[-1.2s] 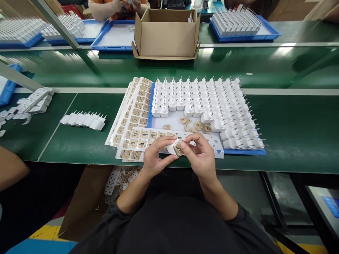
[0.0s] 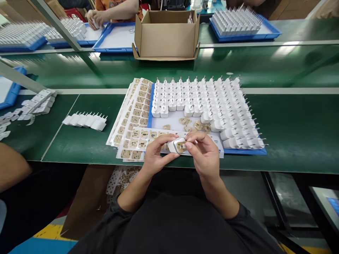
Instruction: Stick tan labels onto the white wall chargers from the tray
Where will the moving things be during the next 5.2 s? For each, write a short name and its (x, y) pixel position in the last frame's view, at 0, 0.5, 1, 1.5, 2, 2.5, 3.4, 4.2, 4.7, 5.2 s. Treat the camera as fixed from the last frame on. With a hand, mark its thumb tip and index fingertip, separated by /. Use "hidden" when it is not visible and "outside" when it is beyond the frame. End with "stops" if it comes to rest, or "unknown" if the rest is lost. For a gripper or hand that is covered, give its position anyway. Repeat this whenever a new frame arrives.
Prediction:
white wall charger: (176, 145) (176, 146) (175, 146) (173, 145) (173, 147) (173, 147) (175, 150) (170, 143) (141, 133) (101, 134)
tan label: (181, 146) (180, 147) (179, 147) (176, 145) (176, 148) (179, 148) (178, 153) (187, 165) (185, 121) (187, 123)
left hand: (178, 155)/(175, 139) (178, 156)/(175, 140) (178, 156)/(174, 142) (173, 153)/(168, 141) (174, 157)/(168, 144) (177, 154)/(170, 149) (181, 156)/(174, 153) (170, 152)/(165, 138) (147, 137)/(138, 127) (104, 136)/(93, 133)
right hand: (186, 142)/(188, 143) (185, 143)/(187, 144) (178, 145)/(184, 143) (173, 151)/(178, 142) (173, 155)/(182, 135) (172, 150)/(173, 142) (179, 146)/(179, 145) (189, 157)/(186, 159) (194, 125)/(191, 123) (192, 126)/(191, 124)

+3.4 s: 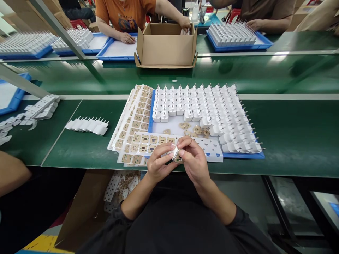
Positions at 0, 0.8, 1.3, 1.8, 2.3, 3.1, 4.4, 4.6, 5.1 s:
white wall charger: (175, 154) (171, 147) (145, 138) (104, 138) (109, 126) hidden (72, 122) stops
tan label: (179, 157) (187, 169) (185, 126) (186, 127) (185, 128) hidden hidden hidden hidden
partly used sheet of tan labels: (172, 144) (172, 144) (172, 144) (172, 144) (172, 144) (171, 147) (177, 156) (178, 156) (178, 153)
row of white wall chargers: (91, 126) (91, 126) (91, 126) (91, 126) (94, 125) hidden (60, 120) stops
left hand: (181, 160)/(174, 158) (170, 156)/(166, 143) (148, 142)/(139, 132) (105, 141)/(94, 138) (109, 130)/(105, 122) unknown
right hand: (179, 150)/(179, 149) (188, 161)/(186, 163) (193, 129)/(190, 128) (191, 131)/(190, 129) (190, 132)/(190, 130) (184, 136)/(183, 135) (174, 147)/(170, 145) (170, 147)/(170, 149) (187, 138)/(185, 139)

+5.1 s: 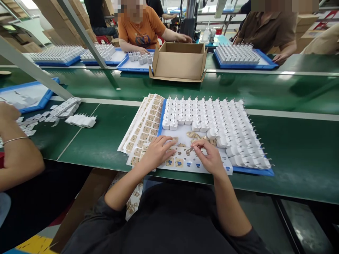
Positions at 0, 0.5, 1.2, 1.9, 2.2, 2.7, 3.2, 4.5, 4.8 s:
white wall charger: (174, 125) (174, 119) (181, 143) (184, 153) (184, 153) (183, 153) (182, 150) (185, 155) (184, 156)
tan label: (190, 150) (188, 149) (191, 152) (187, 154) (187, 153) (185, 154) (181, 150) (184, 157) (183, 156)
left hand: (175, 149)/(175, 142) (172, 127)/(176, 124) (179, 149)/(177, 136) (184, 158)/(187, 146) (184, 158)/(187, 146) (183, 157)/(186, 145) (182, 155)/(180, 145) (180, 156)/(184, 151) (180, 156)/(183, 149)
right hand: (195, 147)/(193, 148) (194, 149)/(192, 150) (197, 148)/(197, 149) (194, 148)/(193, 148) (193, 148)/(193, 149) (190, 149)/(190, 148) (182, 153)/(180, 145) (186, 151)/(184, 150) (186, 150)/(183, 149)

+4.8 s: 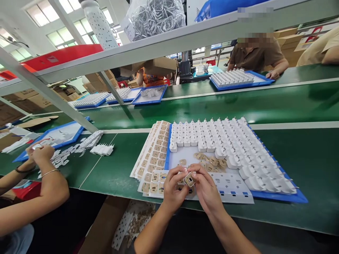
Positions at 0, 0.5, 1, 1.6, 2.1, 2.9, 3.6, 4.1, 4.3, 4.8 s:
white wall charger: (188, 179) (187, 180) (176, 169) (113, 151) stops
white wall charger: (173, 147) (173, 147) (173, 147) (173, 147) (173, 147) (173, 147) (173, 151) (187, 173) stops
tan label: (190, 180) (189, 181) (202, 166) (198, 161) hidden hidden hidden hidden hidden hidden
tan label: hidden hidden hidden hidden hidden (179, 180) (191, 175) (188, 186) (190, 186) (193, 176)
left hand: (187, 180)/(188, 172) (186, 182)/(187, 173) (179, 174)/(174, 164) (118, 151)/(113, 151) (165, 167)/(166, 164) (176, 171)/(175, 175) (176, 154)/(172, 142) (188, 182)/(186, 167) stops
right hand: (192, 173)/(189, 172) (193, 173)/(190, 171) (206, 165)/(203, 163) (202, 163)/(200, 159) (184, 175)/(180, 173) (182, 178)/(179, 179) (196, 175)/(195, 176) (194, 183)/(195, 183) (196, 181)/(196, 181) (198, 172)/(199, 172)

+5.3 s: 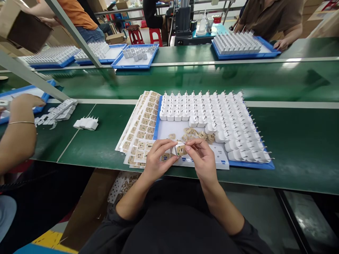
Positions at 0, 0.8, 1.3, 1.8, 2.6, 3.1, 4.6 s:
white wall charger: (177, 149) (178, 149) (177, 149) (177, 147) (174, 148) (174, 149) (97, 125)
left hand: (178, 155)/(178, 143) (178, 154)/(177, 143) (178, 154)/(177, 143) (175, 152)/(174, 143) (177, 155)/(175, 154) (175, 155)/(170, 149) (130, 130)/(128, 126)
right hand: (186, 146)/(188, 146) (186, 145)/(187, 146) (183, 145)/(185, 144) (177, 148)/(181, 141) (179, 149)/(180, 146) (180, 151)/(178, 144) (176, 144)/(171, 142)

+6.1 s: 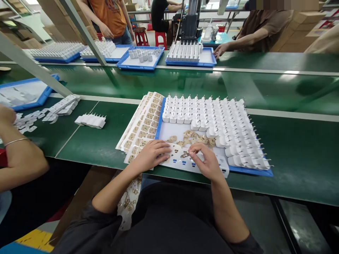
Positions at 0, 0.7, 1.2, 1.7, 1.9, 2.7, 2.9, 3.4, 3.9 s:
white wall charger: (195, 124) (199, 124) (189, 122) (168, 142) (174, 145) (177, 155) stops
tan label: (185, 155) (188, 155) (182, 151) (185, 150) (181, 158) (179, 156) (178, 156) (177, 156) (175, 155)
left hand: (170, 155)/(172, 150) (195, 128)/(200, 127) (186, 127)/(185, 118) (169, 149)/(164, 137) (174, 153)/(170, 142) (182, 163)/(177, 150) stops
right hand: (190, 154)/(189, 155) (191, 155)/(189, 156) (189, 153)/(186, 153) (192, 150)/(191, 151) (189, 155)/(189, 156) (185, 152)/(186, 151) (184, 151)/(184, 151) (183, 152)/(183, 152) (180, 151)/(181, 151)

